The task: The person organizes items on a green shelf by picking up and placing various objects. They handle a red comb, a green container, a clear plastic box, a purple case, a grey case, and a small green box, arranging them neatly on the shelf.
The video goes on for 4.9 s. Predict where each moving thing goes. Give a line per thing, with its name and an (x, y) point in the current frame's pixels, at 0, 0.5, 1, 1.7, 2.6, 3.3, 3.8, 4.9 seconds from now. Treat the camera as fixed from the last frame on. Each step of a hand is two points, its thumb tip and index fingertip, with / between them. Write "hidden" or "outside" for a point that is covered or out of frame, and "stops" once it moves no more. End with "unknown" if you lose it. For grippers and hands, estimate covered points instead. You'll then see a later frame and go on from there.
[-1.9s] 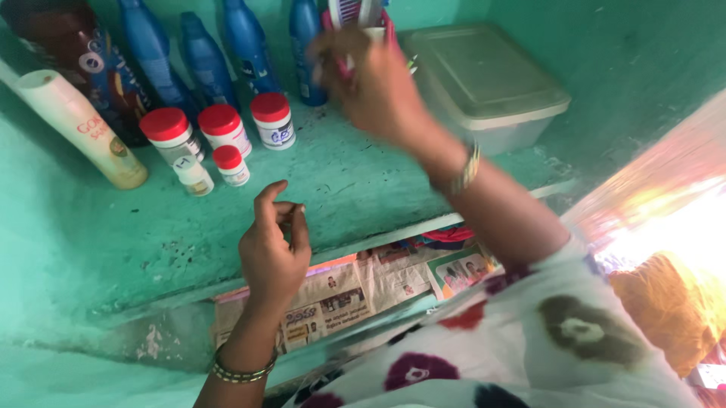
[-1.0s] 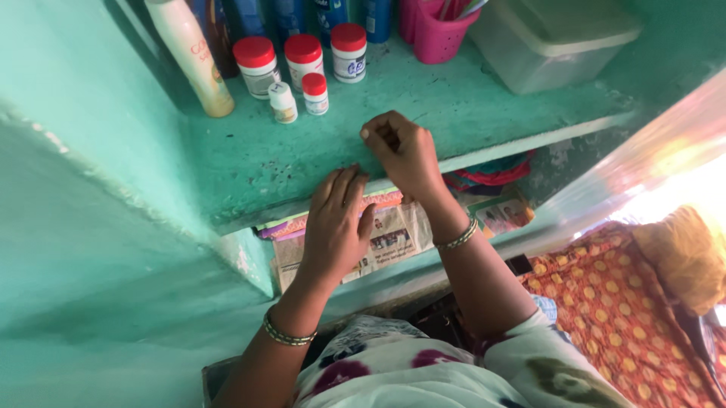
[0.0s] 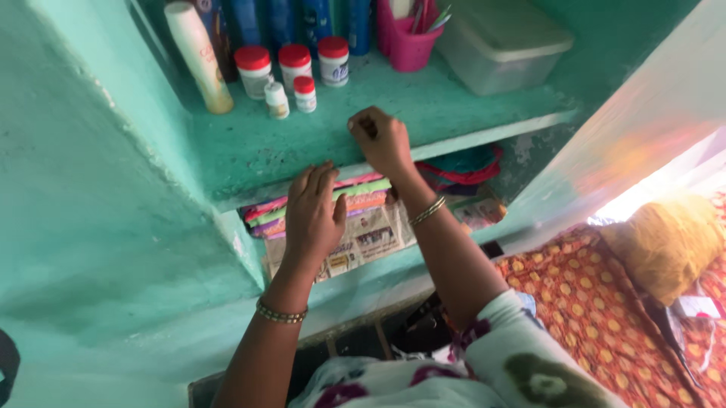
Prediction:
left hand: (341, 197)/(334, 172) (336, 253)/(321, 225) (313, 313)/(289, 288) outside unknown
right hand: (352, 126)/(356, 124) (344, 133)/(348, 127) (347, 121)/(349, 111) outside outside unknown

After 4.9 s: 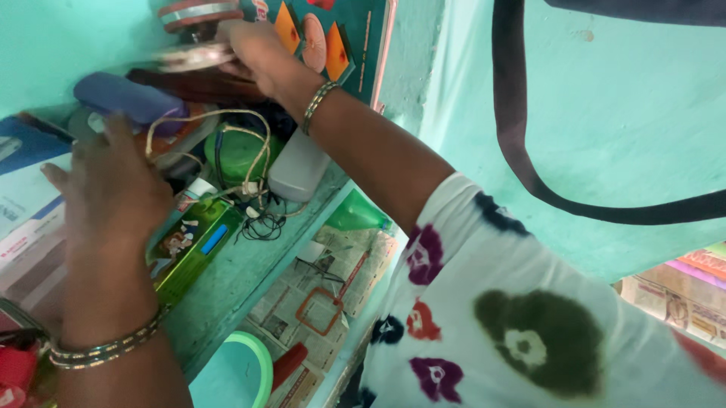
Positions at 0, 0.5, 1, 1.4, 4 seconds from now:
red comb: (191, 86) (191, 86) (191, 86) (191, 86) outside
round metal lid: (193, 56) (94, 109) (29, 124) (49, 130) hidden
small green cardboard box: hidden (233, 26) (140, 48) (39, 72) hidden
left hand: (147, 171)/(115, 126) (131, 153)/(98, 99) (91, 173)/(41, 126) (110, 167)/(7, 95) (372, 263)/(366, 238)
right hand: (216, 31)/(213, 37) (138, 77)/(141, 59) unknown

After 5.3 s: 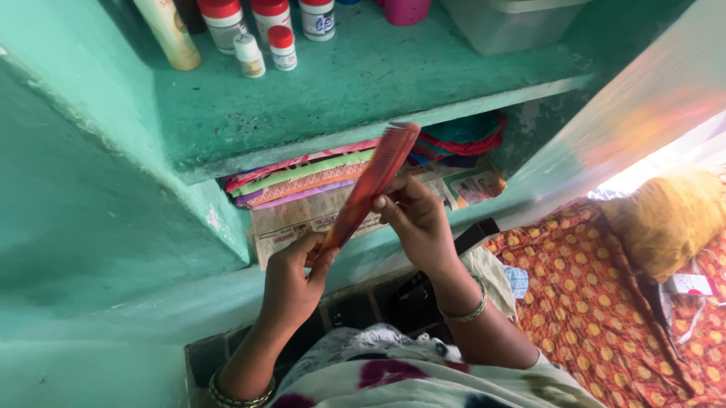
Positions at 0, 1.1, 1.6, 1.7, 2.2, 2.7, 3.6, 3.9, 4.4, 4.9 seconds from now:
red comb: (372, 187) (458, 32) outside outside outside outside outside outside outside outside
left hand: (336, 250)/(331, 244) (341, 148)/(341, 134) (366, 46)/(371, 26) (358, 50)/(366, 24) (354, 56)/(361, 32) (351, 51)/(358, 34) (350, 48)/(356, 37) (353, 48)/(359, 37) (350, 54)/(351, 39) (356, 58)/(348, 40)
right hand: (379, 200)/(377, 195) (453, 47)/(456, 41) unknown

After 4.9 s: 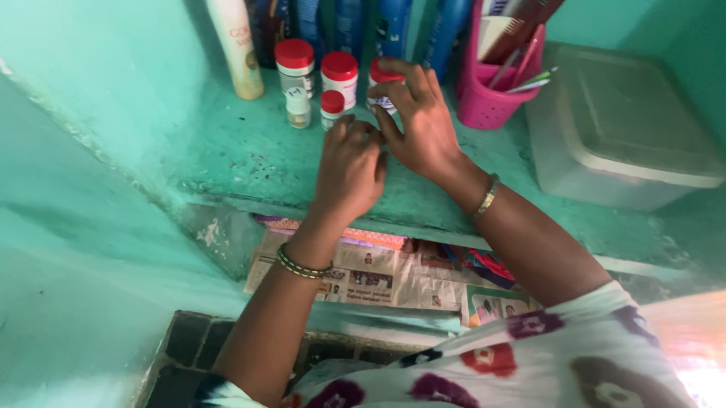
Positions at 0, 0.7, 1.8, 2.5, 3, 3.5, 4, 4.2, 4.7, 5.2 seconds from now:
left hand: (382, 156)/(380, 138) (338, 282)/(343, 223) (62, 395)/(30, 346) outside outside outside unknown
right hand: (379, 111)/(378, 91) (316, 143)/(304, 128) outside outside outside outside outside outside outside unknown

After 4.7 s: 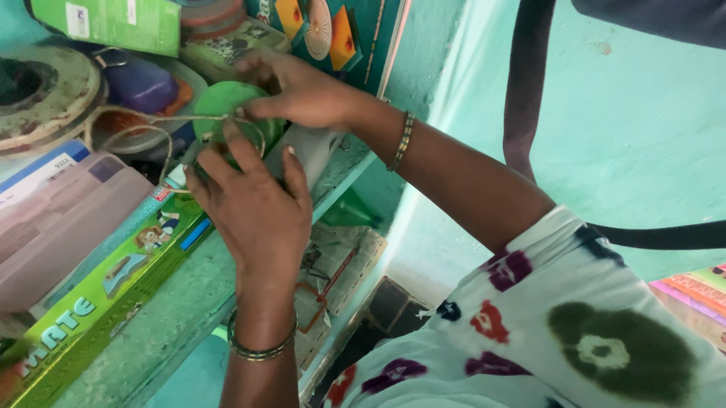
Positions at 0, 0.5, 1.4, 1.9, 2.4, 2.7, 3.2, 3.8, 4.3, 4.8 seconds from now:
round green container: (235, 114) (315, 49) (629, 209) outside outside outside outside outside outside outside
beige cord: (170, 119) (191, 106) hidden hidden hidden hidden hidden hidden hidden hidden
right hand: (247, 116)/(238, 69) (325, 84)/(329, 33) (612, 237)/(650, 254) outside outside outside outside outside outside outside

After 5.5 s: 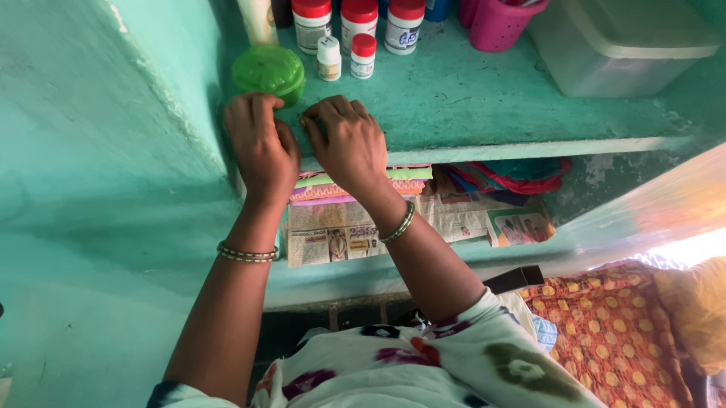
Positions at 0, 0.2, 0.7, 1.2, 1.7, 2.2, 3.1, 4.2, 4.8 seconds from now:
left hand: (274, 121)/(278, 105) (297, 134)/(285, 109) (301, 203)/(295, 153) (180, 281)/(173, 260) outside unknown
right hand: (307, 121)/(312, 117) (307, 123)/(312, 117) (310, 146)/(315, 109) (219, 259)/(218, 208) outside unknown

